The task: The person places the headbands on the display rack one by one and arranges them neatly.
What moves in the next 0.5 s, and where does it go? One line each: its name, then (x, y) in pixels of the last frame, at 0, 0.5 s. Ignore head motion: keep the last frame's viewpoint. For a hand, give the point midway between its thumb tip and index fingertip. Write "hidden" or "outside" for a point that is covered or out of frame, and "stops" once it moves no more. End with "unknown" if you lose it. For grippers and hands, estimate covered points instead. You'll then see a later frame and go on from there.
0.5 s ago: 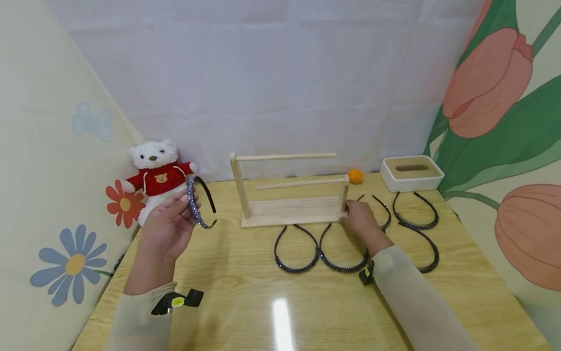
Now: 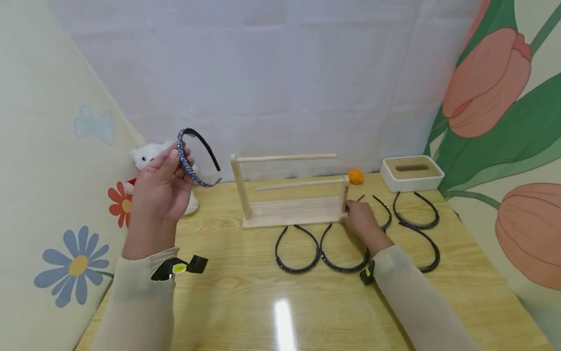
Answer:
sparkly blue rhinestone headband: (197, 158) (218, 138)
left hand: (166, 146) (188, 127)

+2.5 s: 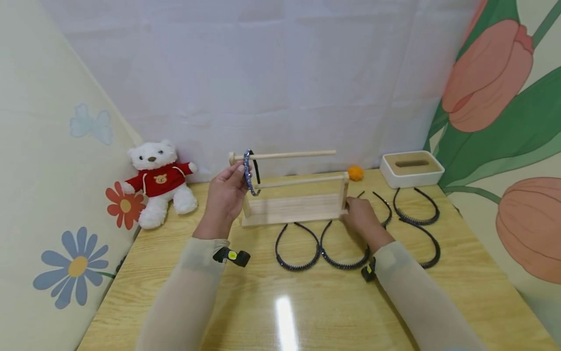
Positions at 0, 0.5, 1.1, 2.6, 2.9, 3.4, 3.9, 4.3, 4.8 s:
left hand: (227, 164) (230, 162) (230, 162) (226, 211) (233, 216) stops
right hand: (323, 209) (323, 209) (324, 209) (324, 209) (324, 209) (323, 209) (326, 204) (306, 236) (292, 258)

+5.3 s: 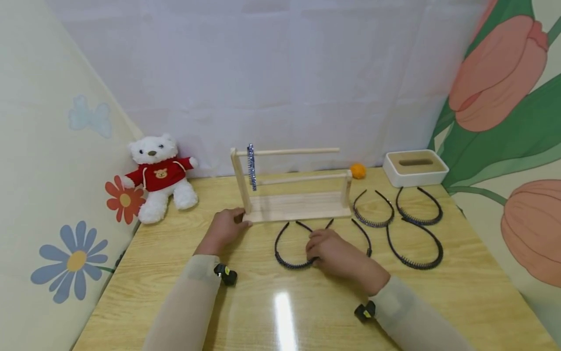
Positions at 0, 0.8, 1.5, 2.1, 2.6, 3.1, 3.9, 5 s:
dark beaded toothed headband: (296, 246) (303, 243) (339, 192) (368, 151) (356, 153) (346, 160) (293, 161) (267, 165)
right hand: (291, 260) (295, 223) (338, 187) (362, 150) (348, 151) (334, 158) (275, 162) (248, 165)

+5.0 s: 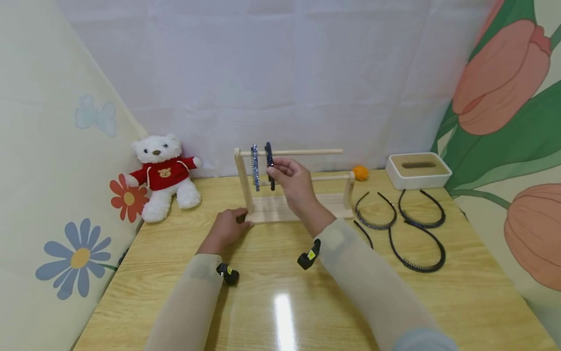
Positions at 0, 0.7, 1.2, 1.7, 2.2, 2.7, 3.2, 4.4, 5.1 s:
dark beaded toothed headband: (364, 235) (364, 235) (364, 235) (364, 235) (364, 235) (364, 235) (364, 235) (346, 245) (323, 239)
right hand: (251, 165) (252, 165) (254, 165) (254, 165) (254, 166) (261, 168) (292, 205) (336, 266) (312, 245)

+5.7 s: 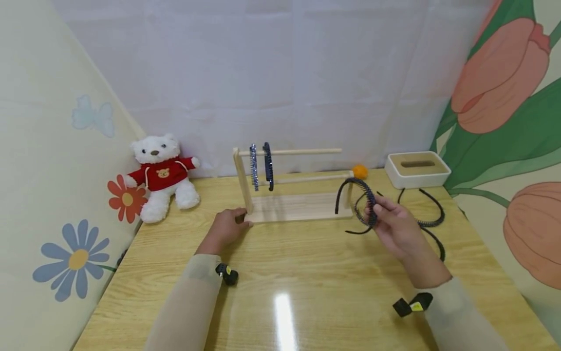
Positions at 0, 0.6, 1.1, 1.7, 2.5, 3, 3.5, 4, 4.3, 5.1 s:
dark beaded toothed headband: (358, 205) (379, 155) (356, 155) (336, 163) (293, 164) (284, 164) (281, 166) stops
right hand: (352, 201) (376, 151) (348, 149) (322, 159) (276, 159) (267, 160) (264, 161) (264, 161) (263, 162) (271, 163)

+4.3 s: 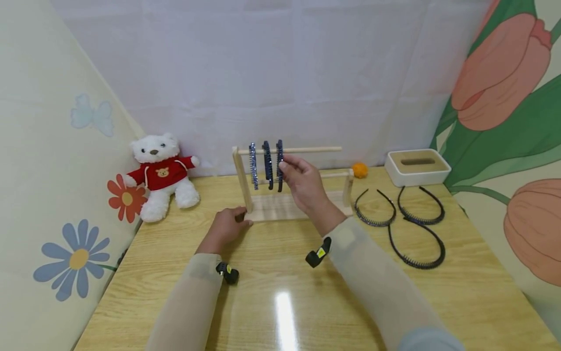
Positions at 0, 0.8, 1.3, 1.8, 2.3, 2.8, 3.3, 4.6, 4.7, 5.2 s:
dark navy toothed headband: (416, 244) (416, 244) (416, 244) (416, 244) (416, 244) (421, 242) (424, 244) (389, 180) (388, 172) (364, 152)
right hand: (263, 161) (270, 162) (320, 208) (382, 243) (405, 256) (407, 263) (400, 266) (382, 167) (383, 159) (360, 140)

